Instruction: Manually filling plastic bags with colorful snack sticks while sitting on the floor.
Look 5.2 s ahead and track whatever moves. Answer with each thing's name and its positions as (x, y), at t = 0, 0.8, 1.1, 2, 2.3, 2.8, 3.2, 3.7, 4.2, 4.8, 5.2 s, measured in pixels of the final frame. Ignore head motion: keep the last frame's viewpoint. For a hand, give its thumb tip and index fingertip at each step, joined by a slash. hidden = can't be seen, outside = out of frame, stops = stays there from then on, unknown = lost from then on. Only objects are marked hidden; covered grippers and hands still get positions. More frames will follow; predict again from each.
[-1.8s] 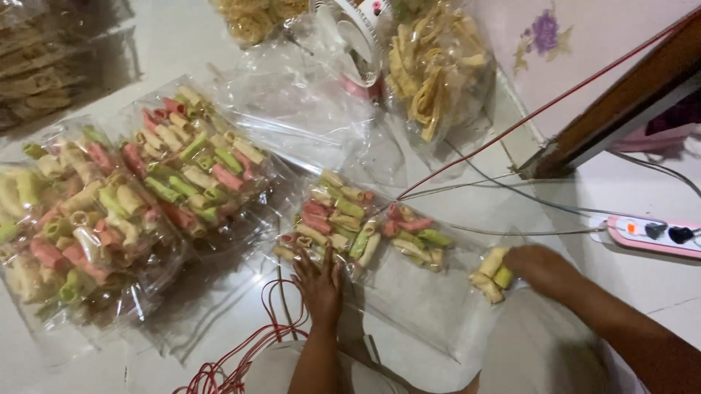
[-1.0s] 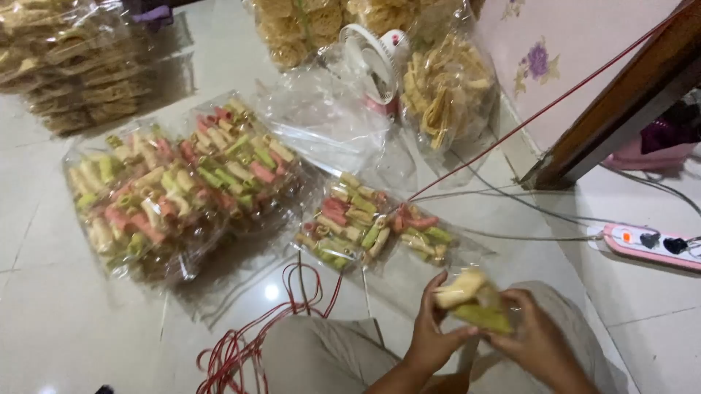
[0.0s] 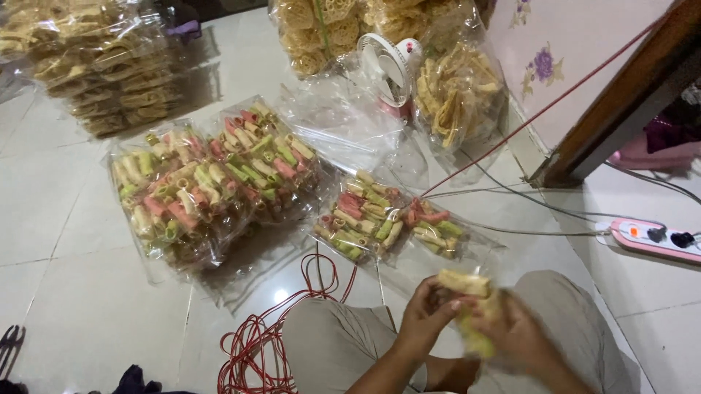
small packet of cream and green snack sticks: (469, 306) (477, 254) (481, 279) (434, 241) (445, 264) (441, 252) (438, 242) (435, 230) stops
left hand: (453, 306)/(448, 285) (394, 230)/(386, 213) (406, 221)/(398, 205) (417, 230)/(413, 211) (438, 250)/(438, 228) (446, 257)/(452, 245) (447, 260)/(455, 246) (427, 242)/(424, 225) (429, 243)/(428, 225) (431, 251)/(436, 234) (432, 250)/(435, 233)
right hand: (479, 323)/(485, 299) (492, 286)/(495, 266) (501, 301)/(498, 310) (448, 290)/(451, 256) (477, 313)/(473, 282) (468, 288)/(465, 287) (462, 270)/(459, 269) (457, 269)/(462, 255) (460, 265)/(463, 254) (456, 263)/(473, 230) (476, 236)/(478, 220)

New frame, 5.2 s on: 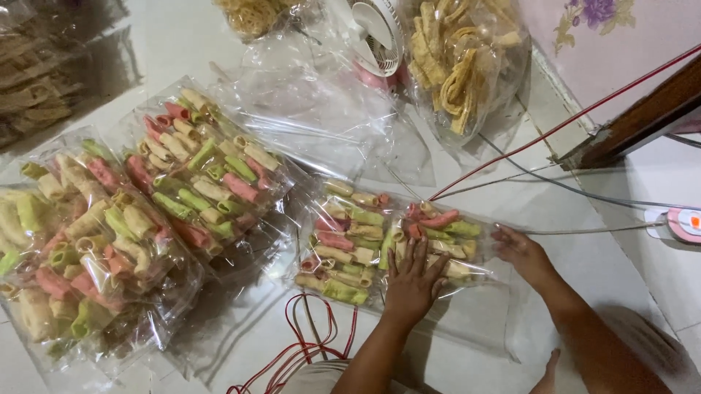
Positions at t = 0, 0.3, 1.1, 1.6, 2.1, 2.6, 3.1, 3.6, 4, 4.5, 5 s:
small packet of cream and green snack sticks: (456, 260) (456, 260) (456, 260) (456, 260) (456, 260) (456, 260) (456, 260) (446, 262) (436, 264) (433, 263) (441, 270)
left hand: (447, 281)/(448, 255) (447, 280)/(447, 255) (449, 279)/(449, 254) (452, 282)/(453, 260) (444, 272)/(437, 239) (445, 273)/(440, 243) (443, 271)/(437, 241) (410, 249)/(404, 221) (382, 239)/(379, 214) (393, 245)/(386, 224) (330, 266)/(303, 271)
right hand: (497, 246)/(498, 222) (479, 244)/(480, 215) (529, 229)/(499, 227) (523, 243)/(492, 235) (503, 274)/(497, 268) (500, 285)/(501, 264) (482, 315)/(480, 289) (466, 299)/(441, 289) (451, 288)/(430, 267) (447, 286)/(422, 275) (454, 298)/(436, 277)

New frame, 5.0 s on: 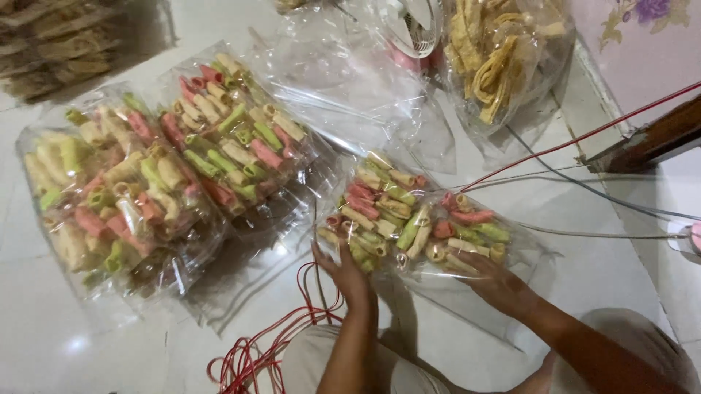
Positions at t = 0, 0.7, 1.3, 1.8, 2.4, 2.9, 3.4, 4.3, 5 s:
small packet of cream and green snack sticks: (455, 254) (463, 263) (466, 277) (459, 261) (465, 259) (467, 254) (472, 257) (458, 252) (458, 252)
left hand: (346, 240)/(319, 243) (364, 263)/(363, 262) (354, 264)/(357, 261) (348, 262)/(340, 258) (458, 252)/(451, 218) (454, 248)/(449, 213) (450, 244)/(442, 210) (449, 245)/(445, 211) (450, 244)/(448, 213)
right hand: (464, 284)/(449, 263) (482, 291)/(456, 276) (482, 313)/(458, 295) (467, 290)/(451, 270) (468, 283)/(451, 269) (477, 269)/(481, 254) (489, 285)/(499, 247) (500, 265)/(503, 243) (498, 236)/(499, 235)

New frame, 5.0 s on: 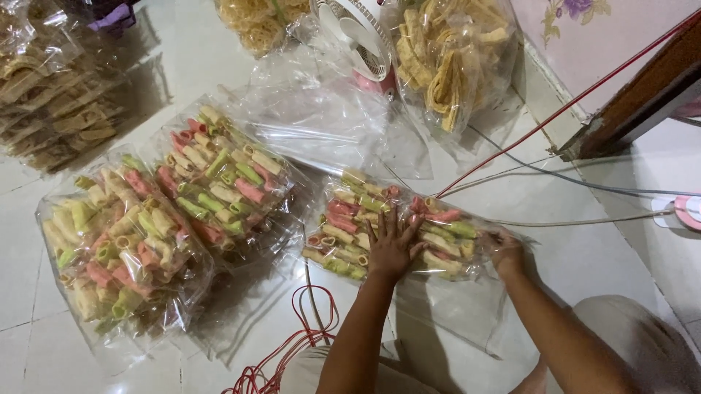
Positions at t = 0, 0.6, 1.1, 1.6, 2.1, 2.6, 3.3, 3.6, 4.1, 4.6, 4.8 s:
small packet of cream, green and pink snack sticks: hidden hidden hidden (557, 229) (560, 233) (416, 302) (426, 342) (439, 370) outside (561, 338) (548, 299)
left hand: (429, 245)/(424, 216) (428, 243)/(422, 215) (427, 243)/(422, 214) (426, 245)/(418, 214) (359, 294)/(354, 277) (389, 312)/(396, 290) (419, 374)/(407, 328) outside/(427, 371) outside (393, 335)/(388, 314) (359, 302)/(344, 300)
right hand: (481, 232)/(483, 231) (486, 263)/(489, 253) (472, 247)/(480, 230) (510, 269)/(510, 254) (542, 259)/(565, 225) (428, 348)/(415, 308) (433, 322)/(434, 302) (463, 337)/(448, 303) outside/(501, 363) (567, 358)/(564, 339) (555, 303)/(541, 299)

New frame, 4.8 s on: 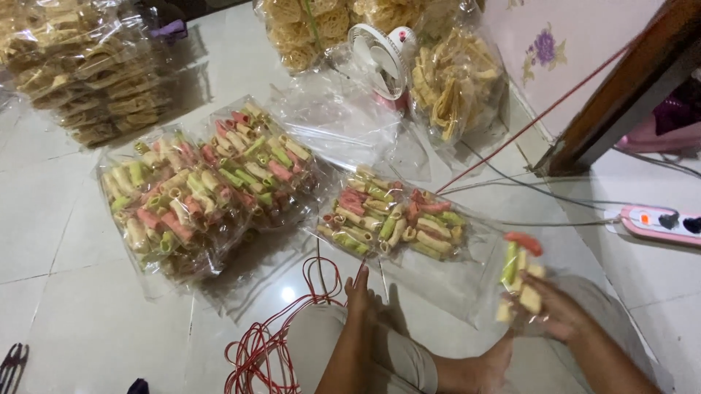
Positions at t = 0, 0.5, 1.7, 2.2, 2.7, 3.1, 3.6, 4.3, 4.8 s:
small packet of cream, green and pink snack sticks: (520, 279) (482, 280) (518, 273) (539, 299) (522, 303) (495, 314) (431, 273) (427, 270) (424, 271)
left hand: (366, 272)/(351, 277) (366, 247)/(339, 244) (472, 304)/(481, 288) (468, 296)/(465, 283) (470, 287)/(464, 265) (474, 291)/(472, 262) (469, 302)/(476, 272) (387, 266)/(365, 266) (384, 269)/(372, 267)
right hand: (524, 277)/(515, 279) (484, 281)/(475, 286) (521, 283)/(517, 282) (543, 307)/(535, 309) (534, 293)/(520, 295) (500, 322)/(492, 299) (458, 289)/(453, 278) (438, 289)/(432, 264) (437, 294)/(422, 271)

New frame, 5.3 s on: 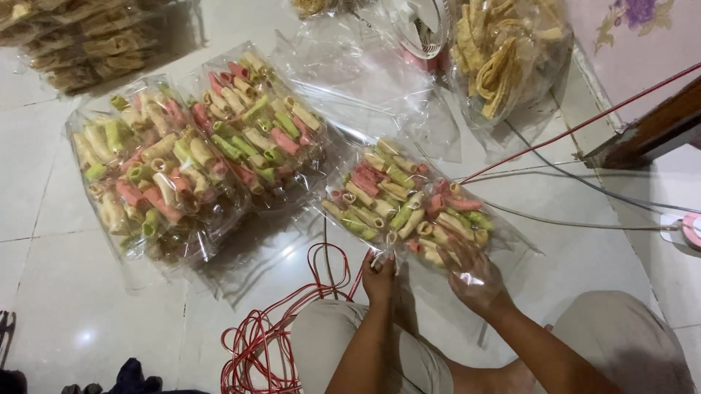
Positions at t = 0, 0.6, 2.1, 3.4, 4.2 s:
left hand: (393, 255)/(376, 253) (392, 255)/(376, 253) (381, 258)/(384, 264) (383, 258)/(388, 260) (386, 263)/(388, 266)
right hand: (452, 273)/(435, 250) (448, 279)/(451, 253) (456, 287)/(445, 269) (496, 246)/(501, 233) (493, 267)/(495, 233)

